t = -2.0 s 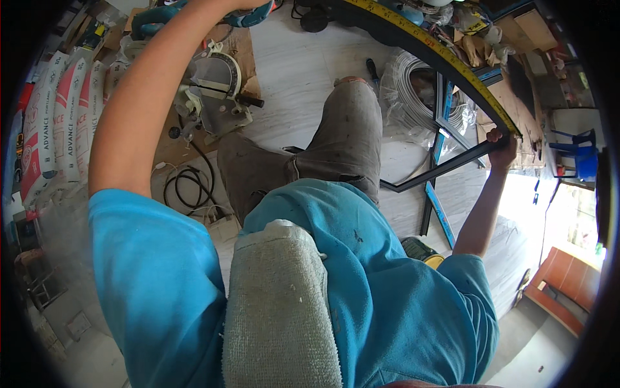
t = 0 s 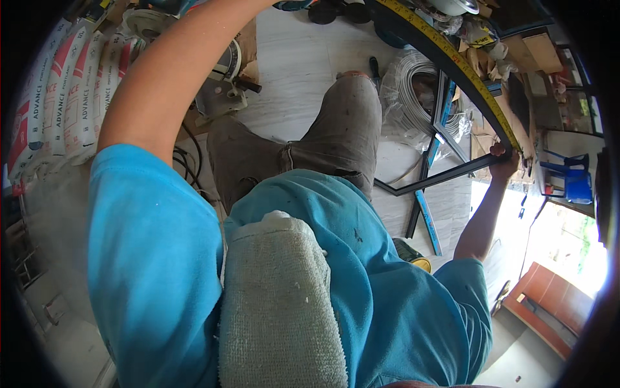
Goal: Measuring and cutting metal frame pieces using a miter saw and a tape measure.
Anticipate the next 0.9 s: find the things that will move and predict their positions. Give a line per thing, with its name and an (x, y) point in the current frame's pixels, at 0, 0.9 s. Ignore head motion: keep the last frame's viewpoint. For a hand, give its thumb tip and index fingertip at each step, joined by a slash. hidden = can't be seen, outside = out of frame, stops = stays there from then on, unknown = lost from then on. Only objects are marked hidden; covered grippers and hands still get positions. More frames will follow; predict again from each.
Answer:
U-shaped black metal frame with blue film: (449, 175) (476, 178)
teal and red tape measure with yellow blade: (294, 4) (246, 159)
left hand: outside (278, 156)/(292, 141)
right hand: (516, 150)/(505, 141) (561, 179)/(550, 147)

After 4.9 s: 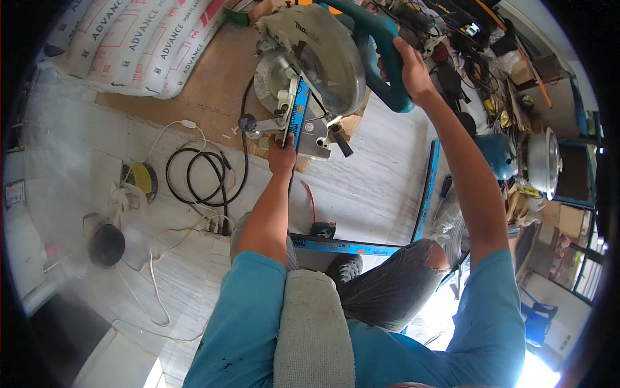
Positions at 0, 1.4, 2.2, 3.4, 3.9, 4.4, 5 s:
U-shaped black metal frame with blue film: (351, 247) (348, 247) (348, 247) (352, 247) (349, 247) (344, 245) (365, 277)
miter saw with teal handle: (322, 58) (317, 64) (315, 67) (321, 69) (319, 67) (319, 18) (319, 18)
left hand: (290, 133)/(275, 134) (289, 133)/(276, 132) (289, 133)/(276, 133) (294, 133)/(279, 133) (293, 133)/(282, 135) (295, 129)/(279, 129) (452, 198)/(448, 174)
right hand: (396, 40)/(381, 55) (394, 63)/(377, 73) (391, 71)/(373, 80) (396, 68)/(379, 77) (396, 75)/(378, 83) (376, 222)/(375, 211) (385, 268)/(388, 257)

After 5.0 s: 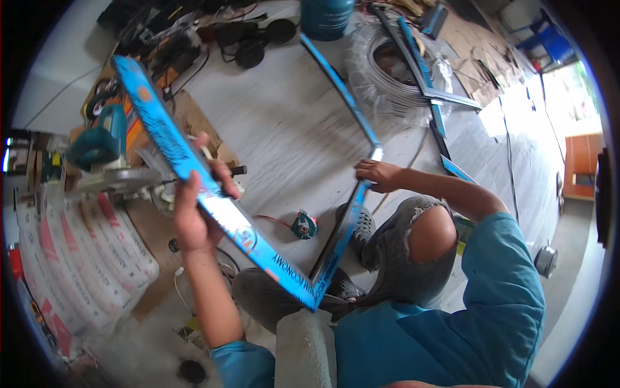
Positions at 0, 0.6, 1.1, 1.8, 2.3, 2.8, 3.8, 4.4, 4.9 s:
U-shaped black metal frame with blue film: (349, 221) (257, 165) (261, 136) stops
teal and red tape measure with yellow blade: (304, 226) (301, 223) (299, 221) (368, 214) (437, 176) (432, 183) (432, 213) (434, 211) (430, 206)
left hand: (191, 171)/(205, 141) (385, 209)/(390, 178) (314, 226)/(294, 215) (349, 201)/(351, 204) (265, 195)/(266, 201) (271, 206)/(270, 208) (255, 197)/(240, 198) stops
right hand: (373, 186)/(360, 179) (424, 193)/(404, 184) (385, 176)/(376, 178) (356, 214)/(346, 211) (413, 177)/(425, 179) (412, 183)/(423, 181) (413, 210)/(422, 214) stops

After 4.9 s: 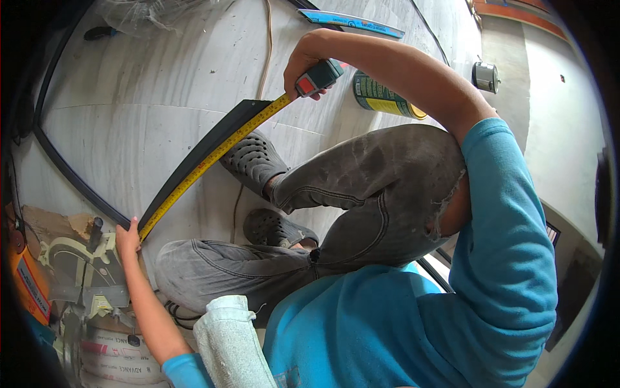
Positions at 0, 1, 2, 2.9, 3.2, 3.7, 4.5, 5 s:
U-shaped black metal frame with blue film: (74, 178) (92, 171) (82, 191) (74, 198) (73, 197) (78, 186) (85, 181) (87, 179)
left hand: (134, 217)/(126, 228) (267, 101)/(264, 93) (290, 108)/(265, 102) (265, 94)/(260, 99) (264, 95)/(262, 100) (253, 100)/(252, 106) (256, 101)/(255, 106) (267, 114)/(255, 108)
right hand: (294, 99)/(314, 97) (295, 99)/(308, 96) (306, 98)/(317, 92) (300, 88)/(301, 84) (297, 89)/(301, 85) (286, 104)/(301, 103) (291, 103)/(307, 101) (291, 103)/(305, 101)

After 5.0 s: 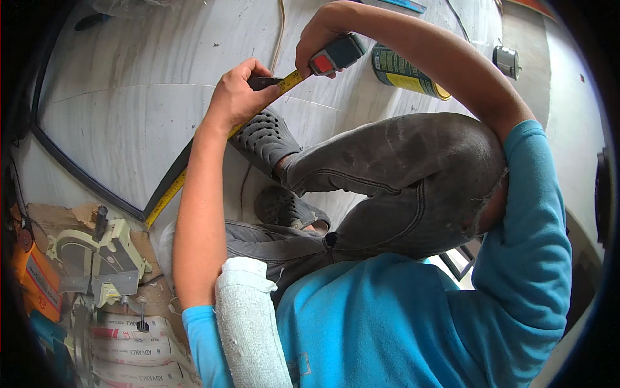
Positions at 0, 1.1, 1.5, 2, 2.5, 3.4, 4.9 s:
U-shaped black metal frame with blue film: (81, 175) (83, 175) (81, 177) (83, 173) (75, 187) (94, 318) (206, 150)
teal and red tape measure with yellow blade: (336, 55) (336, 56) (335, 56) (339, 56) (375, 100) hidden hidden
left hand: (279, 88)/(265, 82) (279, 89)/(265, 81) (280, 90)/(265, 81) (280, 90)/(266, 81) (280, 109)/(248, 84) unknown
right hand: (305, 76)/(321, 74) (306, 78)/(321, 73) (304, 78)/(318, 74) (307, 78)/(322, 74) (340, 120)/(351, 112) unknown

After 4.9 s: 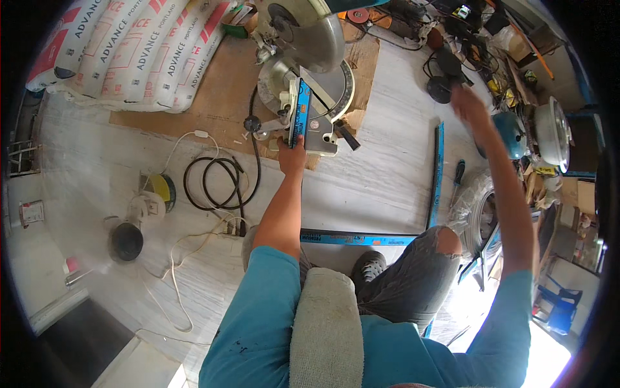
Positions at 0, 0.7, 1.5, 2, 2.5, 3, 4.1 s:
miter saw with teal handle: (302, 34) (313, 40) (325, 56) (317, 65) (322, 71) (323, 72) (330, 78)
left hand: (298, 136)/(280, 137) (305, 134)/(289, 138) (306, 129)/(295, 133) (299, 134)/(287, 137) stops
right hand: (457, 93)/(453, 96) outside (381, 9)/(368, 24) (371, 27)/(370, 40) (371, 46)/(373, 61) (373, 51)/(371, 62) (380, 56)/(378, 58)

